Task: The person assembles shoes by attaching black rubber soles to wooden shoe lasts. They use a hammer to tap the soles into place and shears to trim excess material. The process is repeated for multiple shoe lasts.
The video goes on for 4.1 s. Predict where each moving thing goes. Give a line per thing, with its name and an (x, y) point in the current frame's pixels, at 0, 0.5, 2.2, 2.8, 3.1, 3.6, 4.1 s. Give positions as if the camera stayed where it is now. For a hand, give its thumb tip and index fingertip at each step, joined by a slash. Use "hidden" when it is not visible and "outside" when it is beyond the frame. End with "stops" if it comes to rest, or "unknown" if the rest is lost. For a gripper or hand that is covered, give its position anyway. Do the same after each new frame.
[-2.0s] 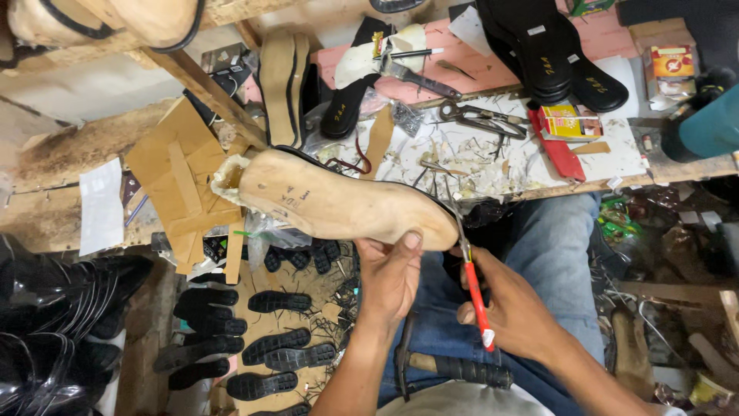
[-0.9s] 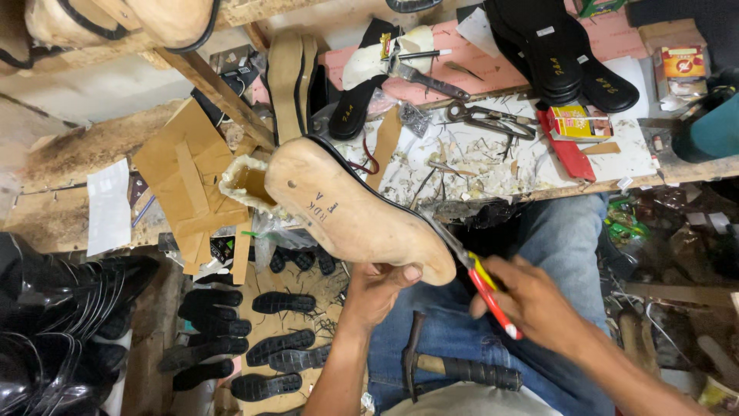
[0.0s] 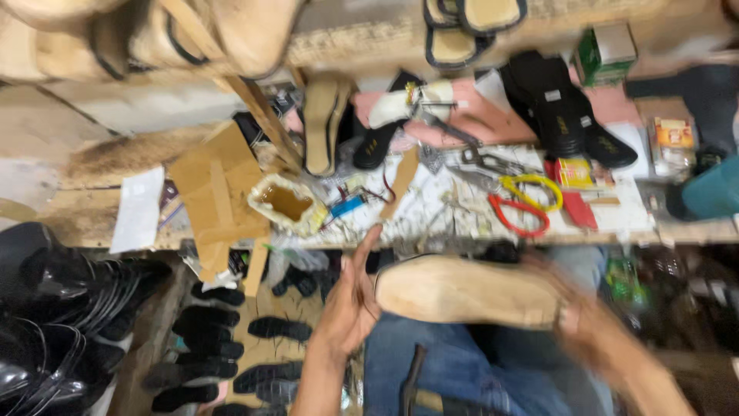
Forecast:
wooden shoe last with black-edged sole: (468, 291) (407, 250) hidden hidden hidden hidden hidden
left hand: (381, 261)/(387, 229) (422, 319)/(413, 274) (122, 141)/(107, 137) (303, 263)/(295, 252) (332, 258)/(330, 247) (424, 281)/(423, 271) (434, 279)/(436, 271)
right hand: (562, 315)/(521, 265) (490, 295)/(469, 249) (556, 201)/(553, 182) (558, 214)/(554, 202) (563, 245)/(560, 230) (583, 246)/(577, 231) (569, 247)/(566, 233)

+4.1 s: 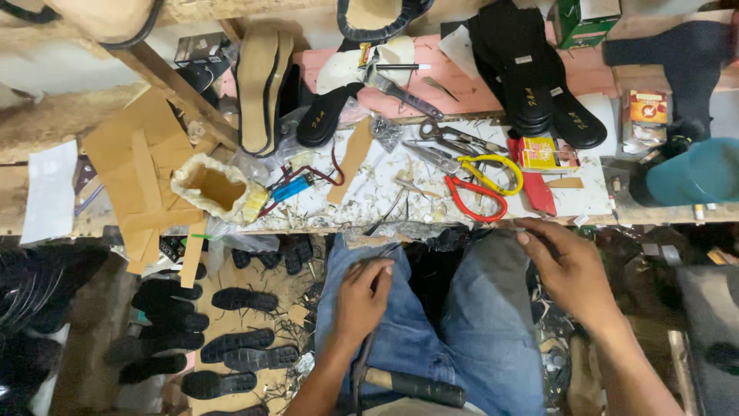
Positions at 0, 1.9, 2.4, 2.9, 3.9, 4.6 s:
left hand: (385, 267)/(388, 259) (381, 256)/(381, 246) (383, 255)/(382, 243) (384, 252)/(385, 239) (426, 298)/(431, 283) (424, 283)/(431, 265)

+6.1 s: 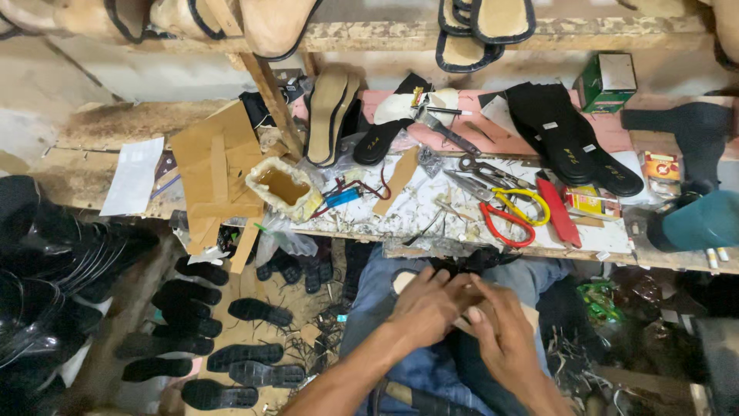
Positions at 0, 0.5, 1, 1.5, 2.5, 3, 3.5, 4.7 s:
left hand: (453, 327)/(477, 295) (417, 306)/(409, 261) (414, 295)/(405, 263) (421, 277)/(412, 265) (419, 280)/(409, 265) (422, 279)/(412, 265) (420, 279)/(410, 265) (428, 280)/(423, 265)
right hand: (474, 314)/(483, 278) (443, 308)/(441, 268) (435, 304)/(433, 270) (425, 159)/(431, 153) (466, 149)/(460, 149) (464, 164)/(456, 169) (457, 185)/(451, 174) (460, 283)/(461, 276)

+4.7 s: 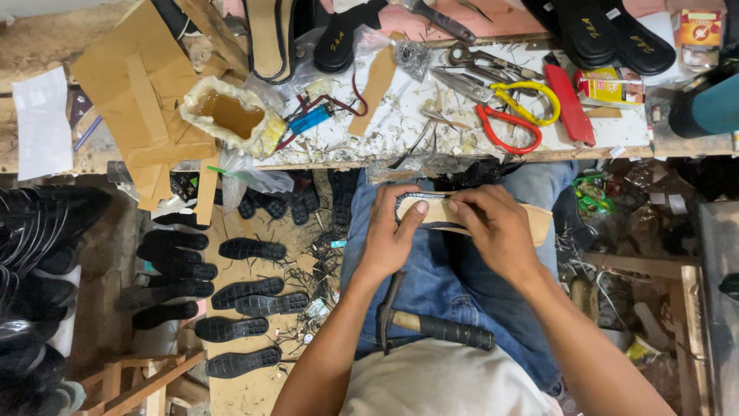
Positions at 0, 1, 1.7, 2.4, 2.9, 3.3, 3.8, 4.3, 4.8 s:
wooden shoe last marked RDK: (473, 220) (473, 221) (481, 222) (479, 226) (480, 224) (477, 223) (484, 226) (465, 219) (378, 255)
hammer with black-wrapped handle: (430, 327) (430, 327) (430, 327) (482, 255) (463, 226) (468, 232) (441, 313) stops
left hand: (422, 206)/(414, 190) (419, 207)/(411, 191) (436, 208)/(427, 179) (436, 210)/(409, 164) (435, 207)/(408, 163) (435, 208)/(409, 169) (435, 211)/(435, 183) (497, 234)/(548, 208) (334, 201)/(390, 190)
right hand: (458, 206)/(459, 198) (439, 238)/(443, 193) (436, 245)/(448, 199) (486, 280)/(476, 235) (474, 252)/(471, 222) (472, 251)/(471, 232) (512, 253)/(530, 226) (539, 224)/(540, 207) (477, 141)/(477, 125)

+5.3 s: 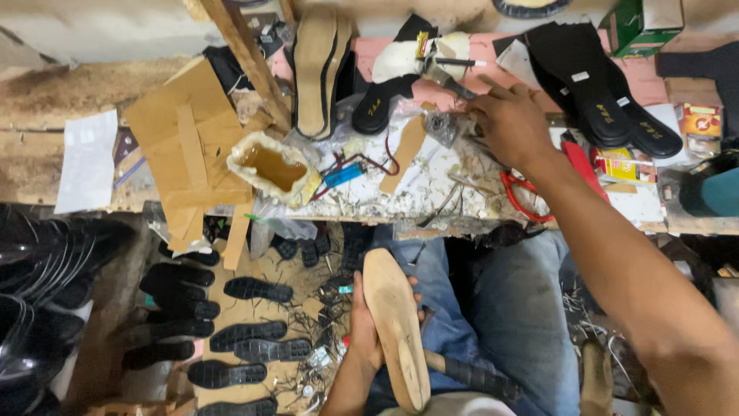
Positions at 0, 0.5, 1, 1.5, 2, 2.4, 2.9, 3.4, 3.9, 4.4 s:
wooden shoe last marked RDK: (396, 327) (392, 326) (445, 316) (476, 285) (477, 287) (481, 288) (484, 289) (480, 285) (404, 250) (458, 296)
hammer with black-wrapped handle: (460, 370) (460, 370) (460, 370) (460, 370) (460, 370) (459, 370) (568, 321) (561, 317) (439, 389) (452, 391)
tan insole with black edging: hidden hidden (452, 266) (477, 280) (478, 283) (483, 283) (485, 284) (482, 280) (351, 180) hidden
left hand: (352, 274)/(405, 274) (350, 273)/(402, 273) (465, 311)/(465, 259) (527, 320)/(540, 265) (519, 319)/(523, 264) (529, 318)/(528, 263) (535, 321)/(526, 264) (529, 319)/(528, 266) (354, 210)/(395, 183) (401, 228)/(484, 224)
right hand: (477, 115)/(471, 109) (463, 115)/(459, 100) (566, 161)/(566, 145) (556, 298)/(551, 288) (536, 301)/(539, 285) (476, 397)/(477, 375) (590, 366)/(610, 337) (571, 361)/(588, 334) outside/(454, 388) outside/(501, 317)

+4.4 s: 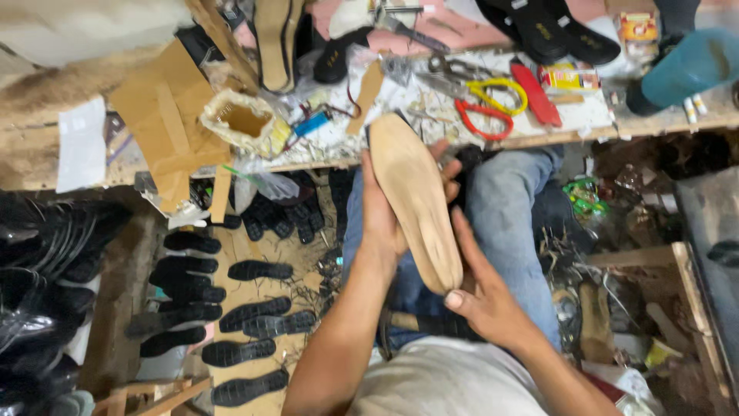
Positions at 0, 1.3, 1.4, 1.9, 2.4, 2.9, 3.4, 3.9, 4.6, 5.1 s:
shears with red and yellow handles: (478, 102) (466, 205) (468, 206) (465, 205) (471, 193) (491, 199) (482, 197) (497, 172) (456, 197) (464, 203)
wooden shoe last marked RDK: (416, 202) (416, 204) (421, 203) (419, 205) (416, 200) (402, 200) (410, 261) (373, 145) (339, 145) (332, 159)
tan insole with black edging: hidden (417, 140) (424, 136) (423, 141) (423, 151) (425, 159) (415, 145) (406, 134) (356, 118) (357, 137)
left hand: (358, 149)/(433, 136) (407, 159)/(404, 144) (412, 154)/(410, 141) (413, 159)/(412, 148) (436, 177)/(431, 161) (445, 187)/(442, 173) (453, 210)/(443, 174) (429, 190)/(417, 164) (414, 176)/(394, 151) (406, 211)/(405, 201)
right hand: (433, 306)/(458, 218) (472, 254)/(477, 192) (470, 260)/(475, 194) (475, 234)/(471, 198) (479, 233)/(475, 188) (499, 230)/(499, 200) (470, 215)/(470, 217) (460, 192)/(458, 184) (443, 247)/(458, 180) (472, 232)/(468, 195)

